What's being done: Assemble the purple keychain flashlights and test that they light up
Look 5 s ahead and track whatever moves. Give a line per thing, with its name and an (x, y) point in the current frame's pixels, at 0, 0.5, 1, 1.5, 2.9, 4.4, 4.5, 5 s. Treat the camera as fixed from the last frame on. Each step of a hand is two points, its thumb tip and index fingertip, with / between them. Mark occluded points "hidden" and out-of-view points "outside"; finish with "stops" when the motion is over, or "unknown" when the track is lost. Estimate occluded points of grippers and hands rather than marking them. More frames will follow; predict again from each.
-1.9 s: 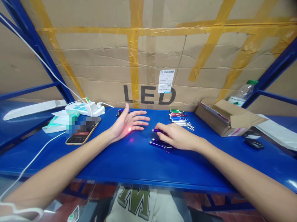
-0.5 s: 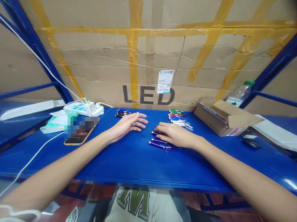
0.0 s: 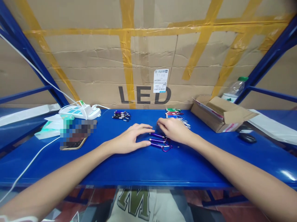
bunch of purple keychain flashlights: (159, 142) (159, 142) (159, 144) (155, 141) (147, 137) (139, 134) (138, 133) (125, 128)
left hand: (151, 144)/(157, 132) (153, 146)/(158, 143) (151, 145)/(157, 143) (147, 141)/(151, 139) (142, 138)/(145, 137) (136, 137)/(138, 135) (135, 136)/(137, 133) (120, 129)/(123, 127)
right hand: (159, 123)/(160, 128) (159, 123)/(159, 127) (160, 123)/(160, 127) (158, 142)/(159, 138) (156, 140)/(157, 137) (153, 139)/(152, 140) stops

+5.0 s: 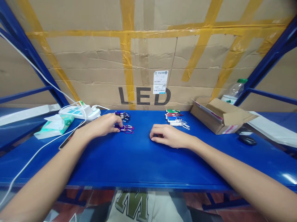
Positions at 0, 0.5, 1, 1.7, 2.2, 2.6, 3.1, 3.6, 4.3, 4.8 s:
bunch of purple keychain flashlights: (124, 129) (120, 123) (123, 121) (122, 121) (120, 121) (118, 120) stops
bunch of silver keychain flashlights: (177, 123) (177, 123) (177, 123) (177, 123) (177, 123) (177, 123) (176, 125) (169, 127) (152, 133) (149, 132)
left hand: (119, 129)/(122, 128) (115, 124)/(117, 123) (119, 122)/(121, 121) (115, 121)/(118, 117) unknown
right hand: (152, 139)/(152, 141) (152, 139)/(152, 141) (152, 139)/(153, 141) (153, 138)/(153, 140) (160, 125)/(162, 127) (175, 117)/(176, 120) (177, 126)/(177, 125) (169, 129)/(170, 127) (153, 136)/(152, 133) (150, 134)/(150, 132)

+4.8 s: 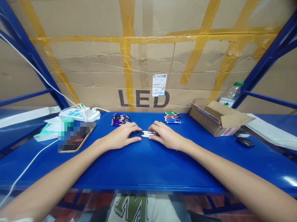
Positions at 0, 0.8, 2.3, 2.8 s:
left hand: (141, 138)/(144, 132) (141, 138)/(144, 132) (144, 139)/(144, 137) (142, 130)/(142, 128)
right hand: (148, 136)/(149, 134) (147, 138)/(146, 135) (149, 135)/(151, 134) (146, 135)/(146, 128)

